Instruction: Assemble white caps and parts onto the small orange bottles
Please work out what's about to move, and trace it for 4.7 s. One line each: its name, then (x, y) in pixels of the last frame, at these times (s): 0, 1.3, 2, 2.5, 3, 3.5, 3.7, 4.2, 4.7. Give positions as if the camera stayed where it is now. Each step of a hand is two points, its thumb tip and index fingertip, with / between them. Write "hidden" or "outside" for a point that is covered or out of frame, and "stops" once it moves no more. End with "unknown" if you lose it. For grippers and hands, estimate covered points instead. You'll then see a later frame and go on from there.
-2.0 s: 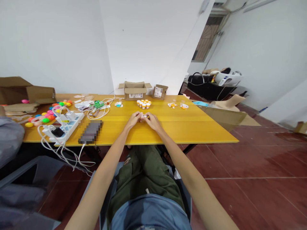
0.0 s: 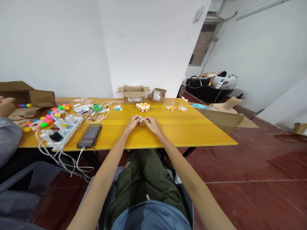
left hand: (144, 116)/(140, 121) (143, 116)/(140, 122) (144, 120)/(143, 119) (144, 117)/(142, 121) (144, 120)/(142, 119) (143, 118)/(141, 118) (143, 118)/(142, 118) (146, 123)/(141, 120) (145, 122)/(141, 117)
right hand: (142, 119)/(142, 122) (142, 121)/(143, 119) (142, 121)/(143, 120) (142, 122)/(143, 120) (141, 121)/(142, 121) (142, 120)/(143, 115) (143, 119)/(143, 117) stops

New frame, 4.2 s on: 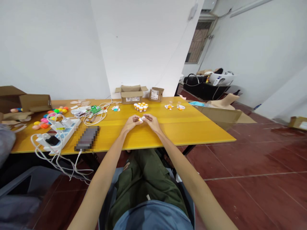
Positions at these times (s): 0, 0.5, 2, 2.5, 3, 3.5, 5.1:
small orange and white bottle: (141, 119) (141, 118) (142, 119) (142, 119) (150, 110) (148, 108) (147, 107)
right hand: (141, 119)/(141, 116) (142, 117)/(143, 117) (142, 117)/(144, 121) (141, 118)/(142, 118) (147, 112)/(148, 109) (144, 112)/(145, 109) (160, 107)/(163, 106)

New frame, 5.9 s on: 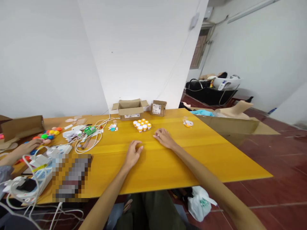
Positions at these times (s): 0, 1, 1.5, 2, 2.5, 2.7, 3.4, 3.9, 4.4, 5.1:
round orange plastic part: hidden (139, 153) (140, 152) (139, 149) (132, 148) (133, 148) (135, 146) stops
left hand: (141, 147)/(142, 144) (134, 144)/(135, 139) (130, 150)/(134, 141) (136, 150)/(140, 149) (128, 149)/(136, 144) (129, 148)/(135, 146) (131, 149)/(137, 144) (131, 149)/(135, 145) (124, 149)/(132, 142) (125, 147)/(127, 144)
right hand: (153, 136)/(154, 136) (135, 146)/(133, 145) (138, 147)/(137, 147) (144, 144)/(141, 145) (150, 144)/(144, 144) (151, 147)/(145, 146) (148, 148)/(142, 146) (147, 151)/(137, 145) (141, 146)/(140, 145) (142, 142)/(139, 143)

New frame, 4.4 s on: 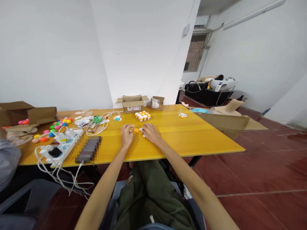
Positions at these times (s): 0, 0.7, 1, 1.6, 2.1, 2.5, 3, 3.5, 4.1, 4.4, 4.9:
round white cap: hidden hidden hidden hidden (133, 131) (140, 130) (143, 132) (143, 134) stops
left hand: (128, 133)/(134, 128) (128, 133)/(130, 130) (131, 133)/(130, 131) (127, 128)/(127, 128) (130, 124)/(131, 126) (140, 128)/(139, 130) (139, 128)/(138, 129) (137, 127)/(136, 130) (141, 133)/(142, 134) (142, 134)/(143, 135) (130, 126)/(131, 128)
right hand: (142, 131)/(140, 131) (143, 128)/(140, 130) (144, 128)/(142, 129) (143, 133)/(142, 134) (142, 132)/(140, 132) (139, 132)/(135, 128) (139, 134)/(138, 130) (138, 137)/(140, 135) (147, 131)/(144, 131) (147, 132)/(143, 133) (141, 135)/(140, 137)

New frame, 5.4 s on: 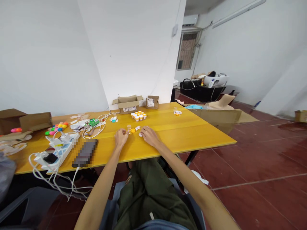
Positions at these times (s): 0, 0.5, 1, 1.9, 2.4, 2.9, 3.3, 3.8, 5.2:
round orange plastic part: (133, 130) (133, 130) (133, 130) (133, 130) (133, 130) (132, 131) (134, 134) (135, 134) (137, 137)
left hand: (127, 132)/(126, 132) (128, 134)/(128, 134) (126, 134)/(125, 135) (129, 135)/(129, 135) (130, 132)/(132, 134) (133, 135)/(135, 136) (135, 136)/(136, 138) (136, 135)/(138, 135) (139, 138)/(140, 139)
right hand: (140, 133)/(138, 136) (140, 133)/(139, 136) (144, 130)/(141, 132) (137, 129)/(135, 131) (136, 130)/(134, 132) (137, 129)/(135, 130) (144, 130)/(144, 132) (147, 130)/(146, 132) (138, 141)/(138, 138)

